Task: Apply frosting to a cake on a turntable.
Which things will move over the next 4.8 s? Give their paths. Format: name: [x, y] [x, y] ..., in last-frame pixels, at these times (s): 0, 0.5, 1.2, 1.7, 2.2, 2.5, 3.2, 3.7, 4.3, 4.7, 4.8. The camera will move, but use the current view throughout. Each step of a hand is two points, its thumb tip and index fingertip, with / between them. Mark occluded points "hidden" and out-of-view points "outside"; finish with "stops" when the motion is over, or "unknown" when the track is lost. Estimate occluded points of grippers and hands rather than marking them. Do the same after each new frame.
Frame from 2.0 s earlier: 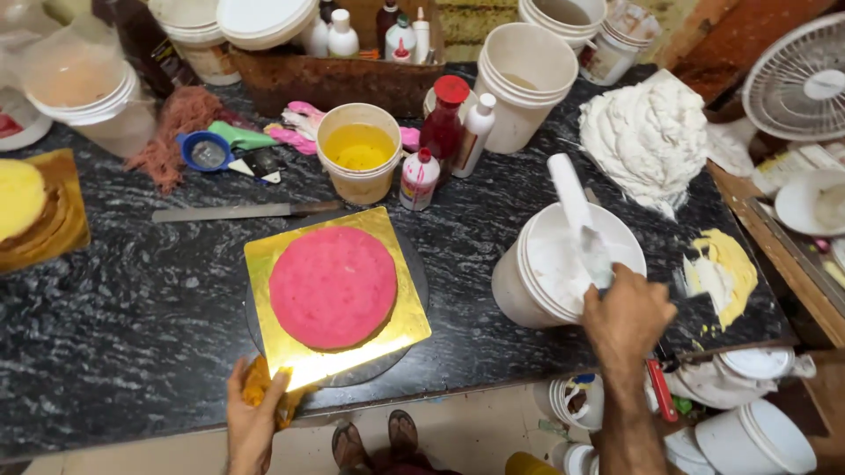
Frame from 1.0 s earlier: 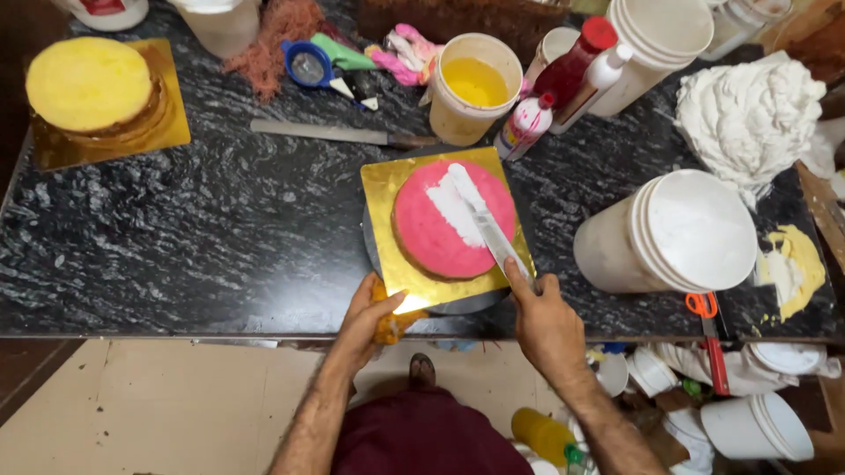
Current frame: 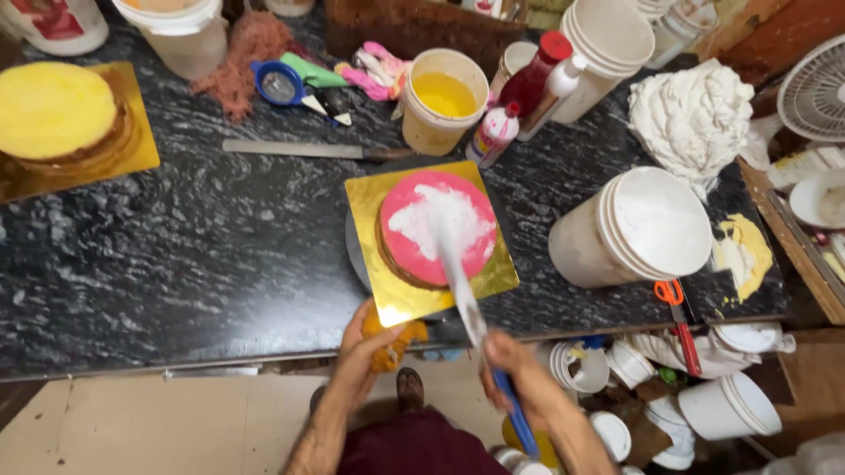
blue-handled palette knife: [474, 323] [447, 288] [444, 285] [474, 285] [522, 320] [494, 275] [522, 360] [589, 305] [325, 269] [89, 153] [79, 120]
orange cloth: [393, 342] [402, 341] [413, 340] [429, 358] [425, 352] [414, 371] [352, 356] [340, 368] [238, 436] [85, 443] [76, 437]
left hand: [397, 324]/[387, 292] [403, 331]/[393, 292] [421, 329]/[415, 301] [442, 349]/[438, 326] [436, 342]/[430, 319] [403, 340]/[416, 335] [337, 351]/[352, 322] [289, 365]/[331, 319] [205, 418]/[227, 399] [91, 467]/[85, 433] unknown
right hand: [492, 341]/[483, 346] [479, 333]/[469, 293] [478, 327]/[467, 291] [488, 335]/[481, 307] [532, 408]/[529, 358] [506, 332]/[506, 295] [547, 394]/[531, 385] [607, 390]/[607, 352] [384, 335]/[362, 295] [144, 208]/[131, 175] [124, 175]/[94, 138]

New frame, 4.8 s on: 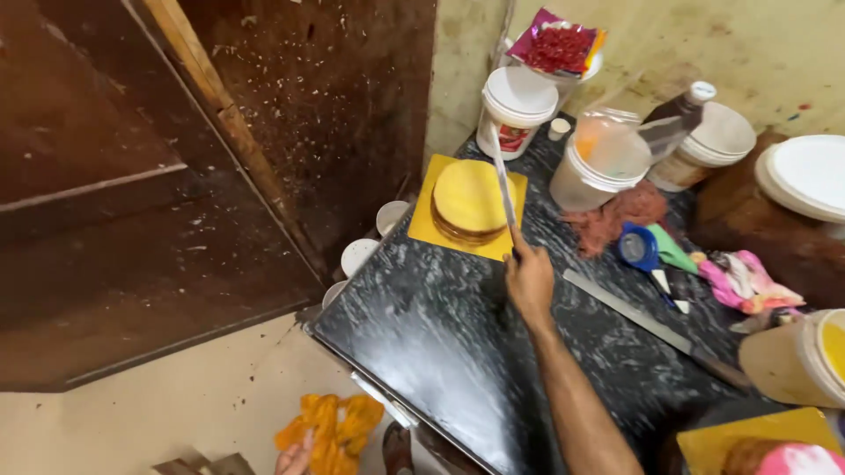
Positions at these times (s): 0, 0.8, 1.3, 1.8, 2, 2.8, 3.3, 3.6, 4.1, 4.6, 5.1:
blue-handled palette knife: [510, 211] [479, 212] [466, 339] outside outside outside outside outside outside outside outside
orange cloth: [359, 442] [352, 367] [511, 396] [506, 403] outside [573, 442] outside stops
pink-topped cake on gold board: [786, 459] [786, 459] [786, 459] [786, 459] [786, 459] [786, 459] outside outside outside outside outside
round grey turntable: [746, 451] [746, 451] [746, 451] [746, 451] [746, 451] [746, 451] outside outside outside outside outside
right hand: [506, 260]/[510, 228] [485, 238]/[475, 246] [501, 425]/[506, 417] outside outside unknown

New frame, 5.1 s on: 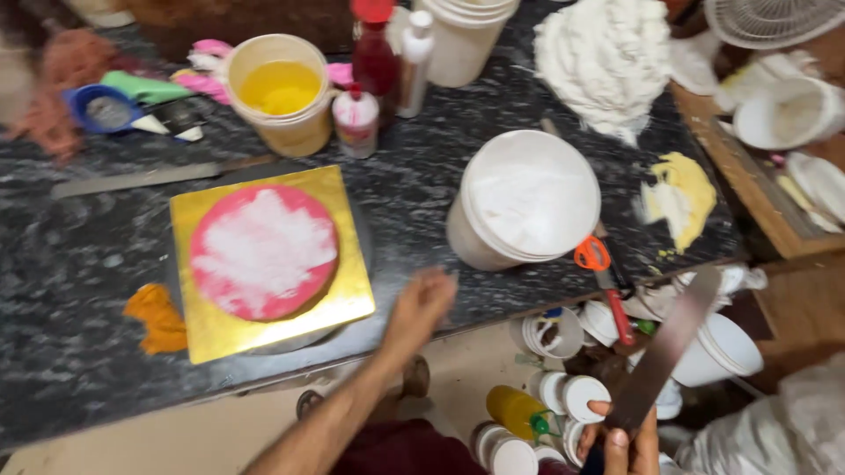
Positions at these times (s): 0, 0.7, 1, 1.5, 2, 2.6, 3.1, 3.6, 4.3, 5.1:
blue-handled palette knife: [650, 372] [525, 340] [501, 309] [481, 307] [501, 287] [476, 327] [473, 299] [539, 262] [502, 288] [533, 392]
white frosting bucket: [524, 199] [486, 254] [480, 252] [471, 265] [480, 255] [479, 250] [484, 259] [494, 215] [496, 220] [496, 222]
left hand: [450, 288]/[443, 273] [555, 266]/[513, 244] [533, 248]/[494, 227] [531, 264]/[492, 240] [532, 257]/[494, 235] [529, 240]/[490, 216] [527, 255]/[485, 235] [538, 217]/[498, 189] [500, 238]/[461, 237] [492, 239]/[450, 231]
right hand: [617, 429]/[641, 390] [530, 367]/[523, 325] [499, 318]/[501, 283] [544, 285]/[548, 261] [509, 329]/[498, 278] [490, 322]/[493, 294] [487, 305]/[496, 299] [505, 302]/[510, 321] [496, 326]/[504, 287] [563, 429]/[554, 407]

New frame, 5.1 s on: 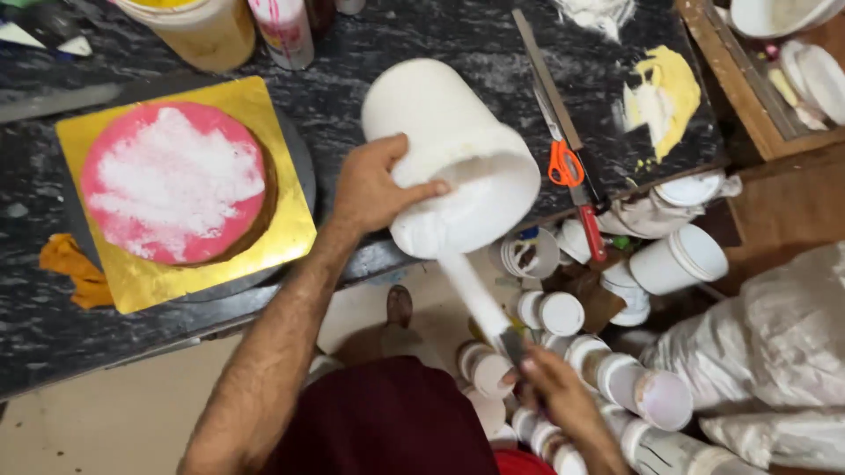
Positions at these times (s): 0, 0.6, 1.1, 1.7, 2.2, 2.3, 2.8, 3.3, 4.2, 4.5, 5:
blue-handled palette knife: [499, 330] [463, 310] [416, 199] [304, 231] [260, 249] [264, 255] [325, 228] [286, 244] [279, 253] [315, 224] [282, 239]
pink-topped cake on gold board: [177, 183] [177, 183] [177, 183] [177, 208] [203, 194] [201, 199] [198, 200] [191, 195] [196, 191] [192, 199] [193, 191]
round grey turntable: [191, 190] [191, 190] [191, 190] [186, 225] [211, 216] [209, 220] [209, 221] [200, 213] stops
left hand: [442, 181]/[393, 174] [455, 161]/[405, 166] [365, 290]/[365, 284] [165, 339]/[148, 271] [250, 340]/[230, 303] [207, 334]/[192, 300] [234, 337]/[221, 299] [227, 339]/[208, 295] [242, 340]/[215, 291] [232, 341]/[211, 298] [235, 341]/[205, 297]
right hand: [528, 363]/[520, 342] [478, 329]/[458, 306] [461, 306]/[455, 244] [323, 260]/[286, 227] [307, 294]/[274, 262] [309, 296]/[276, 267] [336, 261]/[312, 226] [329, 296]/[306, 263] [319, 310]/[297, 271] [337, 263]/[313, 227] [326, 295]/[298, 260]

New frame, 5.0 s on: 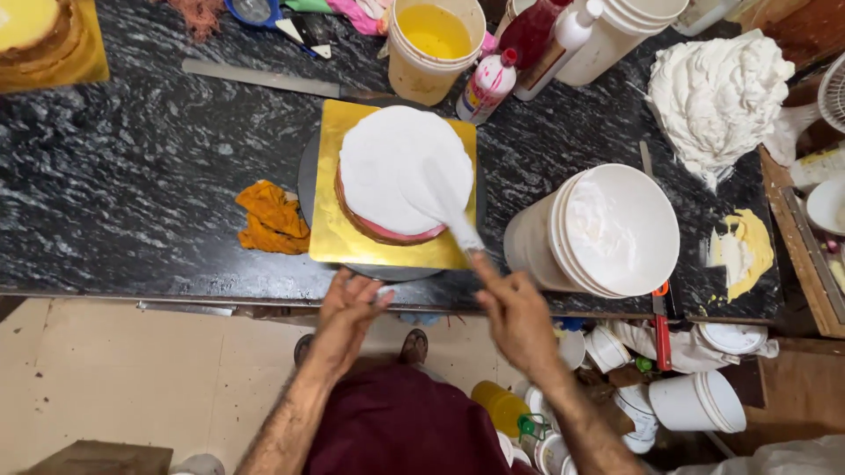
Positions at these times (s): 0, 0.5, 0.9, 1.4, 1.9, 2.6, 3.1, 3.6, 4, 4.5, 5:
blue-handled palette knife: [466, 237] [436, 238] [434, 240] [457, 230] [444, 240] [453, 221] [444, 230] [432, 239] [460, 248] [653, 389] [604, 325]
pink-topped cake on gold board: [404, 174] [402, 175] [401, 181] [405, 181] [408, 172] [406, 181] [402, 162] [400, 177] [427, 184] [421, 155] [421, 155]
round grey turntable: [392, 191] [394, 192] [392, 196] [394, 196] [399, 190] [394, 195] [390, 180] [388, 191] [419, 203] [414, 172] [414, 172]
white frosting bucket: [595, 231] [595, 231] [595, 231] [595, 231] [595, 231] [595, 231] [595, 231] [595, 231] [595, 231] [599, 219] [601, 255]
left hand: [373, 306]/[352, 260] [387, 305]/[370, 260] [322, 297]/[331, 267] [302, 166]/[312, 178] [350, 279]/[341, 262] [301, 222]/[307, 210] [398, 300]/[399, 288] [421, 351]/[420, 301] [414, 316]/[409, 269] [592, 171]/[553, 181] [632, 294]/[597, 255]
right hand: [479, 296]/[475, 258] [452, 300]/[444, 261] [451, 299]/[445, 259] [472, 283]/[467, 246] [461, 298]/[454, 258] [461, 270]/[461, 232] [456, 286]/[454, 247] [446, 297]/[443, 257] [476, 313]/[469, 273] [664, 458]/[655, 402] [618, 353]/[603, 312]

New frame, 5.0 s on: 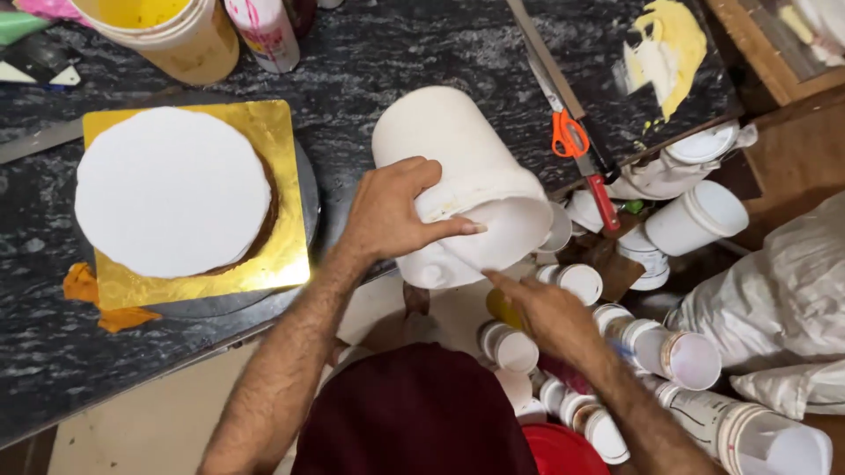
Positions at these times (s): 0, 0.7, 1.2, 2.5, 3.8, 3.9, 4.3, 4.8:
blue-handled palette knife: [478, 268] [506, 332] [481, 320] [61, 227] outside outside [635, 202] [494, 273]
pink-topped cake on gold board: [176, 193] [176, 193] [176, 193] [107, 219] [107, 180] [157, 185] stops
round grey turntable: [194, 206] [194, 206] [194, 206] [115, 226] [112, 190] [181, 204] stops
white frosting bucket: [459, 185] [469, 173] [452, 168] [512, 101] [512, 101] [512, 101] [493, 141] [470, 182]
left hand: [474, 240]/[431, 205] [471, 193]/[420, 188] [487, 226]/[432, 199] [64, 268]/[118, 273] [141, 292]/[105, 270] [251, 297]/[222, 267] [431, 152]/[386, 164] [513, 208]/[466, 181]
right hand: [502, 289]/[471, 255] [546, 401]/[525, 355] [527, 369]/[513, 326] [22, 213]/[44, 214] [378, 33]/[367, 14] [472, 37]/[469, 24] [662, 255]/[647, 228] [522, 288]/[505, 263]

